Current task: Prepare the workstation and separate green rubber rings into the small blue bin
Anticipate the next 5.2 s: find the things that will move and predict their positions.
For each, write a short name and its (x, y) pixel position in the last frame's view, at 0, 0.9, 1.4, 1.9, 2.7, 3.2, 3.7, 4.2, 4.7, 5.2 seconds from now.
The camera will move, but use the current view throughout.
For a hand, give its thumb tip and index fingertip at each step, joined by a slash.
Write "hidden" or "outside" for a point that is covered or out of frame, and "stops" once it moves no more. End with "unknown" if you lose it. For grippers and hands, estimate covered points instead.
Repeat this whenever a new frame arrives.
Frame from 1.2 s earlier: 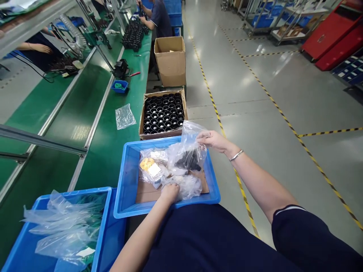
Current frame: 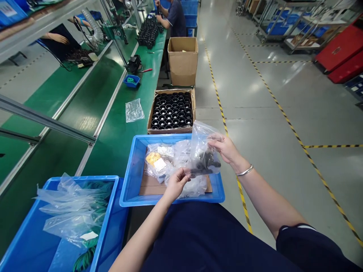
large clear bag of grey parts: (192, 186) (192, 186) (192, 186) (192, 186) (192, 186) (182, 177) (181, 178) (175, 174) (182, 179) (180, 180)
clear bag of black parts: (203, 153) (197, 158) (194, 159) (195, 159) (200, 152) (199, 166) stops
clear bag with green label: (182, 152) (182, 152) (182, 152) (182, 152) (182, 152) (182, 152) (184, 137) (187, 137) (182, 149) (188, 139)
left hand: (183, 173)/(183, 171) (173, 164)/(171, 167) (185, 172)/(175, 160) (185, 172)/(177, 161) (182, 173)/(174, 163) (189, 190)/(193, 180) (190, 193)/(192, 190) (185, 182)/(186, 177) (178, 181)/(177, 175) (173, 177)/(173, 178)
right hand: (199, 141)/(200, 139) (194, 140)/(197, 140) (193, 144)/(193, 145) (196, 146)/(195, 146) (208, 138)/(207, 136) (189, 170)/(188, 168) (187, 130)/(181, 127) (193, 133)/(191, 131) (185, 161)/(184, 153) (195, 132)/(191, 127)

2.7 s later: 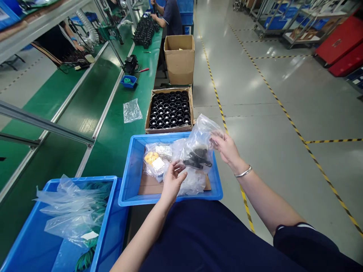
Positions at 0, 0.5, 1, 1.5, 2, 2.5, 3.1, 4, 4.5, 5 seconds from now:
large clear bag of grey parts: (192, 182) (179, 176) (180, 177) (175, 174) (184, 179) (184, 180) (178, 183) stops
clear bag of black parts: (197, 150) (197, 164) stops
clear bag with green label: (179, 149) (179, 149) (179, 135) (183, 135) (179, 148) (185, 137) (178, 146) (185, 147) stops
clear bag of pale parts with white label: (162, 150) (162, 150) (162, 150) (162, 150) (162, 150) (162, 150) (162, 150) (162, 150) (162, 150) (157, 159)
clear bag of yellow parts: (154, 162) (154, 162) (154, 162) (154, 162) (154, 162) (154, 162) (154, 162) (150, 159) (153, 168) (146, 172)
left hand: (179, 172)/(171, 161) (187, 188)/(191, 179) (189, 191)/(190, 188) (184, 180)/(184, 175) (177, 179)/(176, 173) (171, 176)/(172, 177) (167, 174)/(165, 169) (158, 164)/(155, 152) (161, 173)/(160, 170) (153, 180)/(148, 177)
right hand: (204, 136)/(203, 133) (186, 168)/(186, 166) (184, 128)/(178, 126) (190, 131)/(188, 129) (184, 159)/(183, 152) (192, 130)/(189, 126) (185, 144)/(179, 140) (183, 159)/(181, 153) (170, 166)/(168, 161) (156, 167)/(153, 165)

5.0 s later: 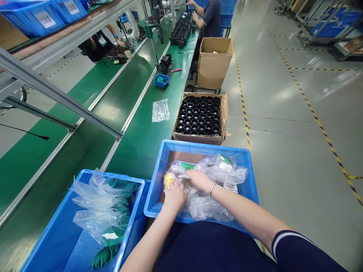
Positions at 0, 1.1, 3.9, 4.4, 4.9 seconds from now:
clear bag of pale parts with white label: (184, 168) (184, 159) (198, 173) hidden (231, 227)
left hand: (178, 192)/(172, 187) (175, 198)/(172, 184) (160, 180)/(162, 171) unknown
right hand: (182, 178)/(178, 174) (190, 161)/(184, 158) (236, 163)/(230, 168) (231, 255)/(225, 256) (242, 197)/(230, 190)

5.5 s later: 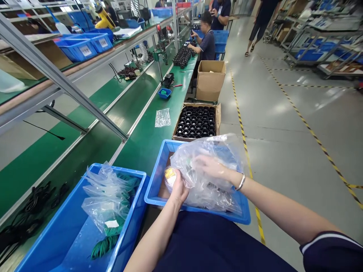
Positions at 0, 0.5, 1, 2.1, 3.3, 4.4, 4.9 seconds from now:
clear bag of pale parts with white label: (200, 162) (199, 163) (192, 151) (194, 158) (195, 157) (191, 157) (192, 158)
right hand: (188, 167)/(183, 164) (184, 168)/(183, 166) (189, 152)/(193, 156) (200, 157)/(199, 159) (201, 158)/(200, 159) (197, 151)/(194, 152) unknown

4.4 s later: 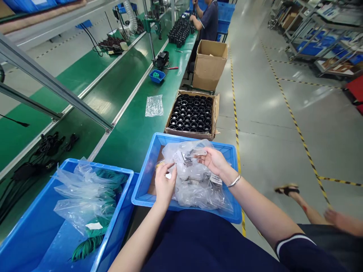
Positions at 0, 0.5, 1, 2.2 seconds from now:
clear bag of yellow parts: (161, 168) (161, 168) (161, 168) (166, 173)
left hand: (166, 167)/(166, 165) (164, 171)/(162, 180) (163, 164)/(161, 170) (154, 164)/(153, 165)

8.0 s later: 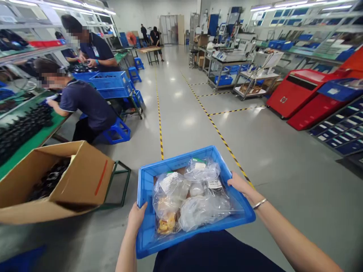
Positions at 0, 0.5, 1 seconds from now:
blue plastic bin of bagged parts: (192, 199) (188, 123) (180, 93)
left hand: (135, 201)/(134, 201) (157, 120)/(156, 120) (158, 94)/(156, 95)

